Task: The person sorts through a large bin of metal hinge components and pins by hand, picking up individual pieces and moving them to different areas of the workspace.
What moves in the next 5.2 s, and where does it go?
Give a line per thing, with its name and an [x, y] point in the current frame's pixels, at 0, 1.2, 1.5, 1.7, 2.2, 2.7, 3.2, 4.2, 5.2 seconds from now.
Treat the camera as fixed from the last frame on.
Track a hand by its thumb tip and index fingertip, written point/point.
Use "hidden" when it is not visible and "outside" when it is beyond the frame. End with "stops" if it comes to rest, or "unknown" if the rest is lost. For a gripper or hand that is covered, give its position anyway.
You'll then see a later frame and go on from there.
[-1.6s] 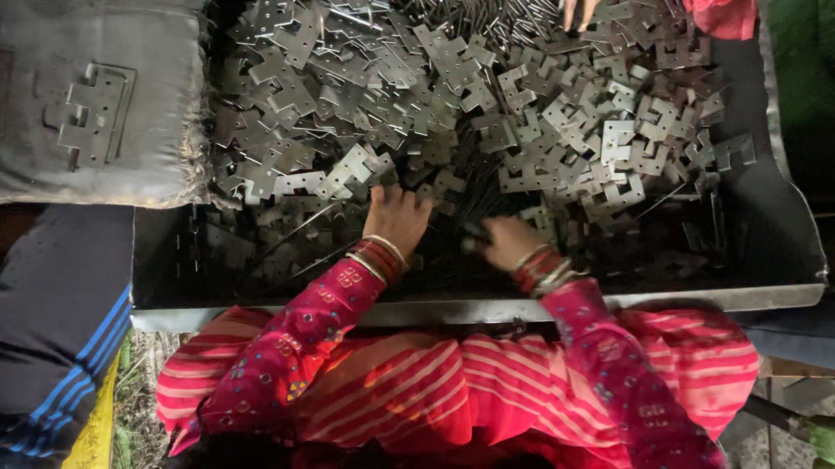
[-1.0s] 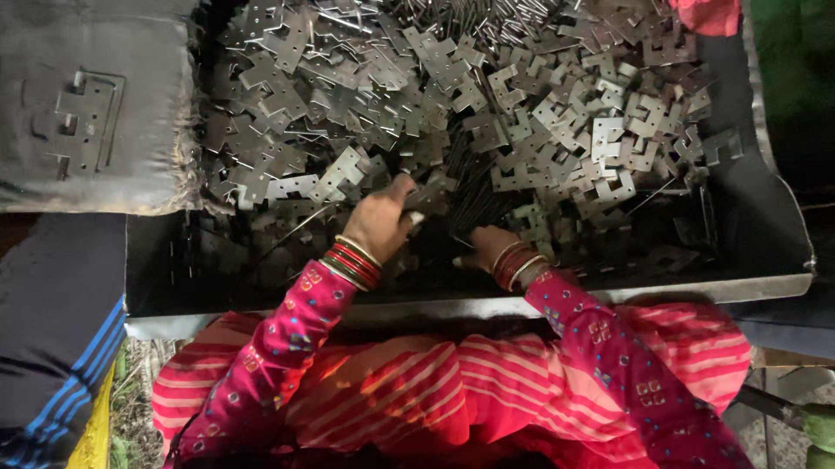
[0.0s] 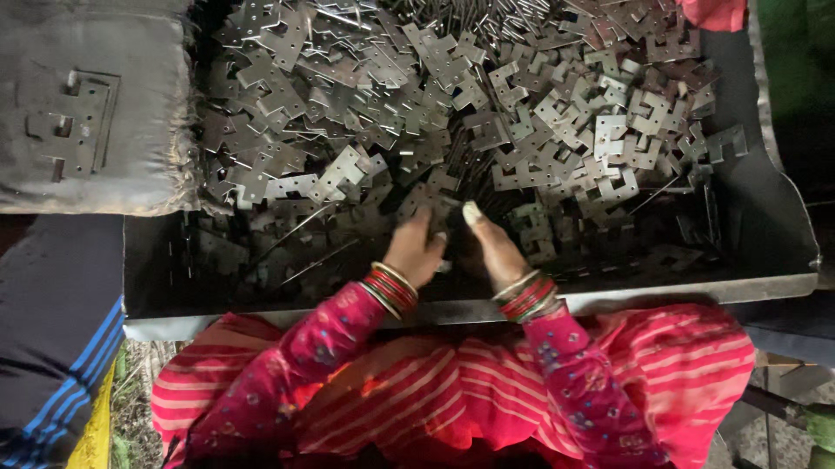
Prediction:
notched steel hinge leaf: [428, 208] [150, 149] [51, 127] hidden hidden hidden hidden hidden hidden
notched steel hinge leaf: [454, 228] [182, 155] [83, 129] hidden hidden hidden hidden hidden hidden
notched steel hinge leaf: hidden hidden [558, 194] [609, 204] [582, 201] [554, 197] [345, 174] [25, 118] [25, 118]
notched steel hinge leaf: hidden hidden hidden hidden hidden [408, 193] [339, 173] [2, 115] [2, 115]
notched steel hinge leaf: hidden hidden hidden hidden hidden hidden hidden [530, 206] [493, 187]
thin steel hinge pin: hidden hidden hidden hidden hidden hidden hidden [510, 240] [529, 199]
left hand: [449, 237]/[440, 212] [102, 91]/[71, 67] [391, 178]/[388, 169] [431, 203]/[429, 193] [443, 189]/[425, 171] [405, 184]/[405, 169] [368, 184]/[360, 156] [423, 215]/[421, 204] [388, 188]/[377, 164]
right hand: [479, 213]/[464, 212] [531, 235]/[544, 221] [589, 196]/[594, 182] [626, 177]/[590, 171] [474, 264]/[464, 256] [547, 179]/[533, 176] [476, 219]/[494, 204] [528, 220]/[532, 187] [482, 195]/[485, 187]

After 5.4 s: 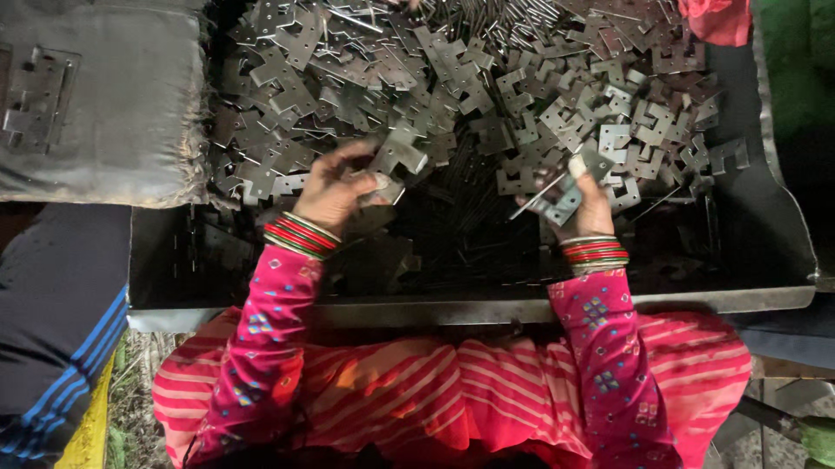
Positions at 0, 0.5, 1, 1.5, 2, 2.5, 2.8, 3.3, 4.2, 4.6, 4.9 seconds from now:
notched steel hinge leaf: [571, 189] [440, 201] [288, 156] [114, 104] stops
notched steel hinge leaf: [395, 159] [431, 199] [276, 155] [89, 102] stops
notched steel hinge leaf: hidden hidden hidden [523, 181] [472, 222] [452, 224] [454, 228] [550, 190] [422, 163] [336, 128] [269, 102]
notched steel hinge leaf: hidden hidden hidden hidden hidden [362, 153] [365, 193] [380, 186] [411, 168] [322, 131] [253, 103]
left hand: [382, 179]/[380, 147] [426, 208]/[423, 187] [103, 97]/[75, 72] [394, 191]/[392, 177] [396, 213]/[393, 206] [364, 167]/[366, 145] [368, 163]/[378, 158] [377, 174]/[377, 162] [402, 192]/[399, 169] [157, 32]/[153, 19] [145, 9]/outside
right hand: [557, 173]/[548, 169] [467, 211]/[470, 197] [522, 187]/[519, 173] [508, 196]/[520, 173] [471, 228]/[475, 213] [467, 238]/[460, 224] [472, 239]/[462, 223] [556, 169]/[547, 164] [542, 200]/[540, 187] [558, 181]/[567, 178] [555, 182]/[562, 172]

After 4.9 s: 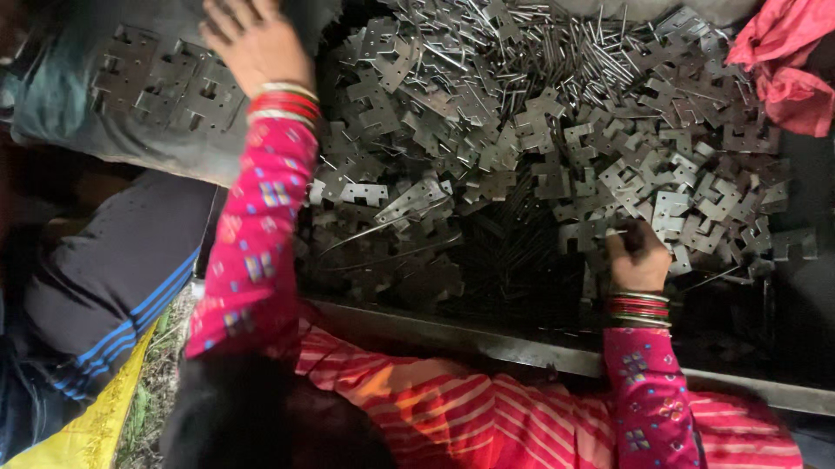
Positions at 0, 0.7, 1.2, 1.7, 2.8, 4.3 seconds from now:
notched steel hinge leaf: [365, 112] [241, 37] hidden hidden hidden hidden
notched steel hinge leaf: [351, 111] [224, 32] hidden hidden hidden hidden
notched steel hinge leaf: [631, 237] [603, 237] [617, 249] [633, 262] hidden [241, 94]
notched steel hinge leaf: hidden hidden hidden [473, 175] [229, 11] [223, 88]
left hand: [277, 18]/outside [410, 190]/[409, 178] [410, 187]/[409, 176] [458, 172]/[459, 163] [258, 17]/outside [451, 173]/[453, 142]
right hand: [614, 232]/[624, 223] [584, 240]/[579, 231] [523, 279]/[534, 270] [628, 237]/[605, 233] [586, 254]/[602, 246] [620, 212]/[619, 203]

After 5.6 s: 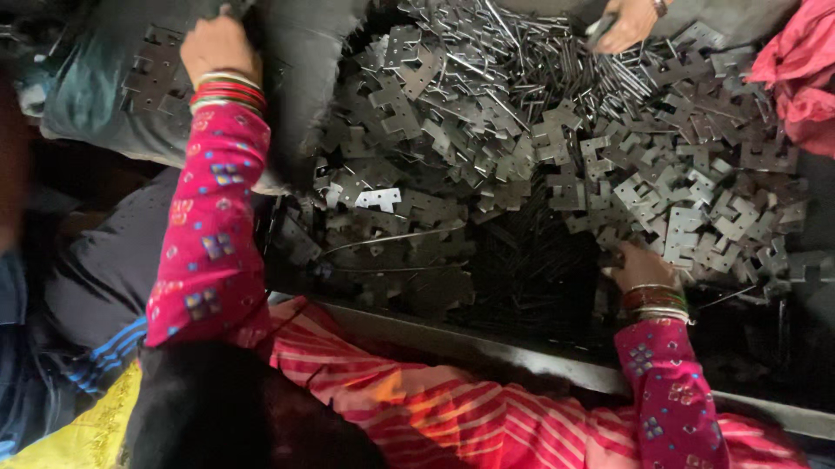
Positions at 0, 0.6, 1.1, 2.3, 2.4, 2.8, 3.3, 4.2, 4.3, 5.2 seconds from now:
notched steel hinge leaf: [232, 13] [234, 34] [234, 34] hidden hidden hidden hidden hidden hidden hidden
notched steel hinge leaf: [245, 18] [251, 38] [251, 38] hidden hidden hidden hidden hidden hidden hidden
notched steel hinge leaf: hidden [681, 237] [557, 226] [491, 203] [457, 138] hidden hidden hidden hidden hidden
notched steel hinge leaf: hidden hidden hidden [478, 202] [443, 135] hidden hidden hidden hidden hidden
notched steel hinge leaf: hidden hidden hidden hidden hidden hidden [627, 227] [538, 226] [568, 211] [332, 60]
notched steel hinge leaf: hidden hidden hidden hidden hidden hidden hidden [455, 203] [471, 194] [323, 62]
left hand: [236, 32]/[231, 33] [438, 205]/[438, 205] [427, 202]/[427, 196] [466, 204]/[459, 178] [425, 153]/[428, 125] [243, 28]/outside [437, 202]/[438, 198] [444, 217]/[447, 198] [451, 201]/[455, 189] [313, 117]/[309, 90]
right hand: [606, 270]/[618, 243] [707, 243]/[696, 230] [549, 226]/[560, 229] [523, 221]/[529, 209] [536, 218]/[554, 196] [557, 221]/[555, 192] [649, 212]/[646, 204] [524, 236]/[537, 227] [543, 225]/[554, 218] [548, 233]/[569, 210]

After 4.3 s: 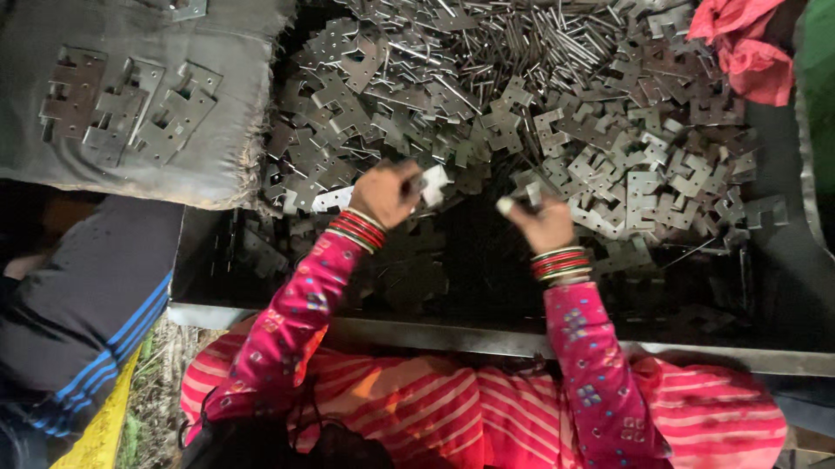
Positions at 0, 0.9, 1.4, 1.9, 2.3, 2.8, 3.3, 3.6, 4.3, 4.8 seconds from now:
notched steel hinge leaf: [530, 190] [264, 64] [186, 111] hidden hidden hidden hidden hidden hidden hidden
notched steel hinge leaf: [432, 185] [254, 68] [162, 107] hidden hidden hidden hidden hidden hidden hidden
notched steel hinge leaf: hidden hidden [542, 185] [614, 212] [569, 219] [514, 203] [502, 224] [434, 166] [185, 108] [185, 108]
notched steel hinge leaf: hidden hidden hidden hidden hidden [454, 207] [456, 195] [423, 167] [163, 105] [163, 105]
notched steel hinge leaf: hidden hidden hidden hidden hidden hidden hidden hidden [551, 192] [584, 212]
left hand: [413, 195]/[415, 182] [253, 126]/[244, 99] [372, 175]/[362, 169] [379, 219]/[374, 214] [389, 209]/[388, 218] [433, 219]/[432, 217] [463, 225]/[455, 194] [400, 182]/[400, 168] [388, 195]/[378, 200] [422, 226]/[423, 215]
right hand: [507, 207]/[518, 198] [516, 214]/[533, 188] [531, 209]/[539, 195] [650, 189]/[637, 181] [578, 187]/[577, 200] [499, 216]/[514, 207] [509, 206]/[499, 205] [485, 209]/[491, 194] [536, 195]/[549, 187] [567, 207]/[576, 198]

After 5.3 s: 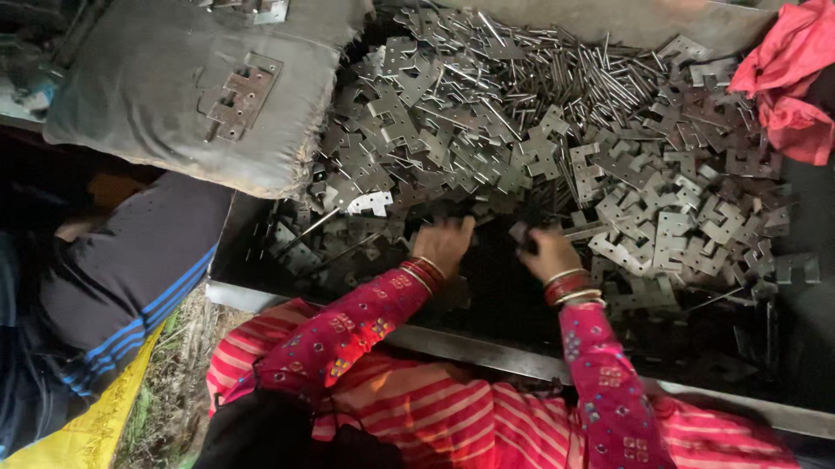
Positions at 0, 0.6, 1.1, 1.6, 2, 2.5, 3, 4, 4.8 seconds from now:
notched steel hinge leaf: [523, 236] [516, 242] [265, 61] [243, 109] [243, 109] [243, 109] [243, 109] [243, 109] hidden
notched steel hinge leaf: hidden [499, 236] [252, 66] [221, 105] [221, 105] [221, 105] [221, 105] [221, 105] hidden
notched steel hinge leaf: hidden hidden hidden hidden [643, 243] [537, 227] [538, 248] [601, 242] [308, 67]
notched steel hinge leaf: hidden hidden hidden hidden hidden hidden hidden [489, 208] [296, 71]
left hand: [458, 236]/[462, 226] [504, 247]/[494, 229] [259, 114]/[249, 81] [448, 233]/[443, 227] [453, 283]/[452, 270] [457, 213]/[444, 203] [458, 246]/[458, 245] [473, 223]/[477, 200] [294, 120]/[288, 81]
right hand: [524, 251]/[537, 233] [536, 227]/[515, 226] [570, 246]/[573, 223] [566, 253]/[575, 234] [670, 231]/[653, 214] [534, 241]/[549, 221] [551, 264]/[545, 243] [593, 252]/[617, 235] [565, 304]/[574, 284]

